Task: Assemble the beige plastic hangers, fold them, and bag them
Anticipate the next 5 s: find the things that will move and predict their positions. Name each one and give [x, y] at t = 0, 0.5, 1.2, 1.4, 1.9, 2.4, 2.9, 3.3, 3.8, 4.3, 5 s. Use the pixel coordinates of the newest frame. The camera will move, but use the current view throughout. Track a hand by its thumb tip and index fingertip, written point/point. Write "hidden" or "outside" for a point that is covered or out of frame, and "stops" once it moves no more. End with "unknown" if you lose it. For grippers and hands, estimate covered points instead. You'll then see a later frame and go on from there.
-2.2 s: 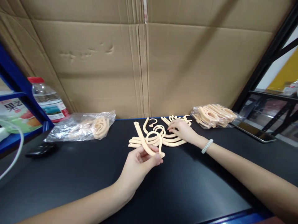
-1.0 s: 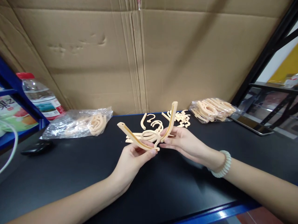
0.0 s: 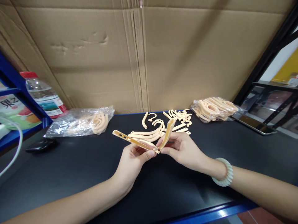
beige plastic folding hanger: [149, 147] [154, 143] [161, 143] [160, 142] [161, 139] stops
beige plastic hanger arm: [168, 133] [168, 130] [175, 141] [175, 142] [174, 140] [173, 139] [172, 138] [177, 139] stops
beige plastic folding hanger body: [144, 121] [144, 121] [144, 121] [144, 121] [144, 121] [144, 121] [144, 121] [144, 121] [144, 121] [139, 115] [149, 151]
beige plastic hanger hook: [153, 116] [153, 116] [153, 116] [153, 116] [153, 116] [153, 116] [153, 116] [153, 116] [153, 116] [149, 115] [174, 112]
left hand: [159, 152]/[155, 150] [157, 146]/[154, 144] [141, 147]/[142, 144] [140, 149]/[144, 148] [139, 145]/[145, 144] [140, 143]/[140, 145] [140, 143]/[140, 144] [137, 136]/[138, 138] [137, 125]/[138, 123] [140, 116]/[138, 113] [141, 125]/[141, 124]
right hand: [160, 151]/[155, 148] [156, 148]/[155, 144] [181, 140]/[183, 139] [179, 142]/[183, 139] [180, 138]/[182, 136] [179, 136]/[180, 136] [181, 136]/[181, 136] [187, 122]/[188, 125] [177, 116]/[175, 118] [148, 115]/[148, 113] [170, 116]/[171, 116]

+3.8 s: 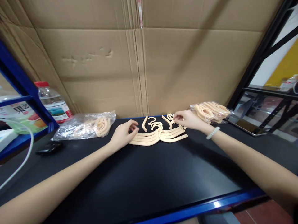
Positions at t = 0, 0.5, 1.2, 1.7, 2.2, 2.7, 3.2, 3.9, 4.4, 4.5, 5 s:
beige plastic folding hanger body: [144, 124] [139, 119] [149, 152] [149, 152] [148, 147] [145, 146] [143, 145] [142, 147] [142, 147] [142, 147] [143, 149]
beige plastic hanger hook: [152, 119] [149, 119] [170, 116] [175, 121] [163, 126] [164, 131] [171, 135] [163, 131] [161, 134] [161, 134] [164, 136]
left hand: [138, 129]/[138, 126] [141, 120]/[139, 117] [141, 128]/[142, 127] [148, 155]/[152, 147] [156, 146]/[152, 145] [154, 146]/[152, 147] [154, 147]/[153, 147] [156, 149]/[153, 150] [157, 150]/[154, 151] [157, 150]/[154, 152] [159, 153]/[156, 155]
right hand: [175, 120]/[173, 121] [148, 119]/[148, 117] [167, 120]/[169, 120] [177, 118]/[173, 116] [167, 132]/[171, 133] [163, 140]/[165, 140] [162, 147]/[164, 143] [161, 146]/[161, 147] [160, 147]/[161, 150] [160, 148]/[161, 149] [159, 150]/[162, 150]

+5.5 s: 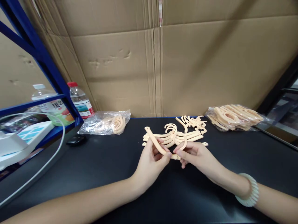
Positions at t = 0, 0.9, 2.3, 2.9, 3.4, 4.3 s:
beige plastic folding hanger body: [158, 146] [158, 144] [153, 146] [154, 148] [154, 147] [167, 138]
beige plastic hanger hook: [183, 142] [172, 139] [167, 138] [169, 143] [170, 136] [176, 116]
beige plastic hanger arm: [182, 124] [182, 122] [185, 136] [186, 136] [181, 135] [196, 137]
left hand: [173, 154]/[164, 146] [177, 156]/[172, 156] [174, 155]/[162, 155] [175, 157]/[163, 157] [173, 154]/[163, 155] [152, 139]/[149, 135]
right hand: [174, 153]/[175, 155] [186, 128]/[182, 131] [175, 152]/[173, 149] [176, 155]/[174, 152] [172, 157]/[171, 152] [204, 139]/[203, 134]

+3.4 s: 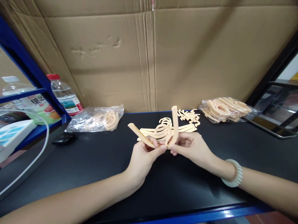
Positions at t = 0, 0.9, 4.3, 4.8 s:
beige plastic folding hanger: [171, 135] [171, 135] [171, 135] [165, 128]
beige plastic folding hanger body: [148, 141] [162, 131] [159, 135] [158, 133]
beige plastic hanger hook: [164, 129] [170, 110] [166, 118] hidden
beige plastic hanger arm: [176, 128] [190, 129] [182, 130] [182, 130]
beige plastic folding hanger: [169, 131] [169, 131] [169, 131] [165, 124]
beige plastic folding hanger: [168, 127] [168, 127] [168, 127] [164, 121]
left hand: [168, 147]/[158, 149] [146, 133]/[143, 129] unknown
right hand: [167, 150]/[166, 145] [198, 131]/[197, 126] [191, 112]/[186, 112] [166, 137]/[168, 122]

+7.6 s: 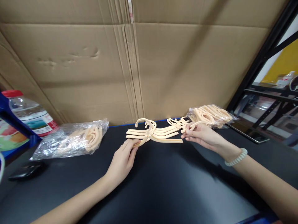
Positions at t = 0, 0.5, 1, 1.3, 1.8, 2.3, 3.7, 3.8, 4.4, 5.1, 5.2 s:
beige plastic folding hanger body: [145, 139] [146, 138] [146, 140] [146, 139] [147, 137] [143, 135] [149, 163] [149, 162] [148, 163] [149, 159] [149, 160]
beige plastic hanger hook: [143, 122] [143, 125] [146, 128] [145, 125] [146, 117] [141, 116] [153, 147] [153, 146] [153, 147] [154, 144] [153, 144]
beige plastic hanger arm: [167, 141] [166, 140] [166, 142] [166, 140] [167, 139] [164, 132] [174, 158] [173, 158] [173, 160] [173, 157] [173, 157]
beige hanger end extension: [192, 126] [187, 128] [185, 129] [185, 129] [187, 125] [190, 124] [198, 150] [198, 150] [198, 152] [197, 150] [197, 150]
left hand: [137, 147]/[141, 144] [137, 146]/[141, 144] [137, 147]/[142, 144] [137, 146]/[142, 144] [138, 146]/[142, 144] [136, 146]/[140, 141] [128, 169]/[131, 172] [126, 168]/[129, 171] [125, 167]/[125, 170] [124, 165]/[127, 166] [124, 165]/[127, 165]
right hand: [184, 132]/[186, 132] [184, 136]/[185, 136] [181, 138]/[184, 138] [181, 138]/[184, 137] [179, 137]/[183, 135] [189, 123]/[187, 126] [202, 150]/[202, 150] stops

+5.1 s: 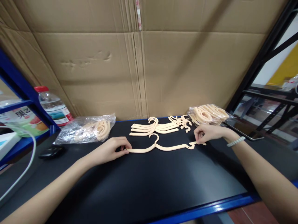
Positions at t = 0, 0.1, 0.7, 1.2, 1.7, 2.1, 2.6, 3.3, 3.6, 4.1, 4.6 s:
beige plastic folding hanger: [155, 131] [155, 131] [155, 131] [155, 131] [155, 129] [156, 125] stops
beige plastic hanger arm: [167, 131] [167, 131] [167, 131] [167, 131] [167, 131] [170, 128] [173, 135] [170, 132] stops
beige hanger end extension: [187, 127] [187, 127] [187, 127] [187, 127] [186, 125] [196, 111] [183, 116] [188, 121] [188, 121] [185, 123] [185, 122]
left hand: [130, 150]/[132, 152] [130, 150]/[132, 152] [130, 152]/[130, 151] [131, 137]/[132, 134] [138, 135]/[137, 135] [138, 132]/[137, 134] [135, 141]/[134, 142] [132, 138]/[129, 141] stops
right hand: [198, 144]/[200, 143] [198, 144]/[200, 143] [197, 143]/[199, 141] [191, 128]/[188, 128] [187, 127]/[186, 129] [199, 110]/[195, 111] [189, 120]/[187, 119] [181, 129]/[183, 128] [183, 126]/[182, 128] [182, 129]/[184, 131] [181, 129]/[183, 130]

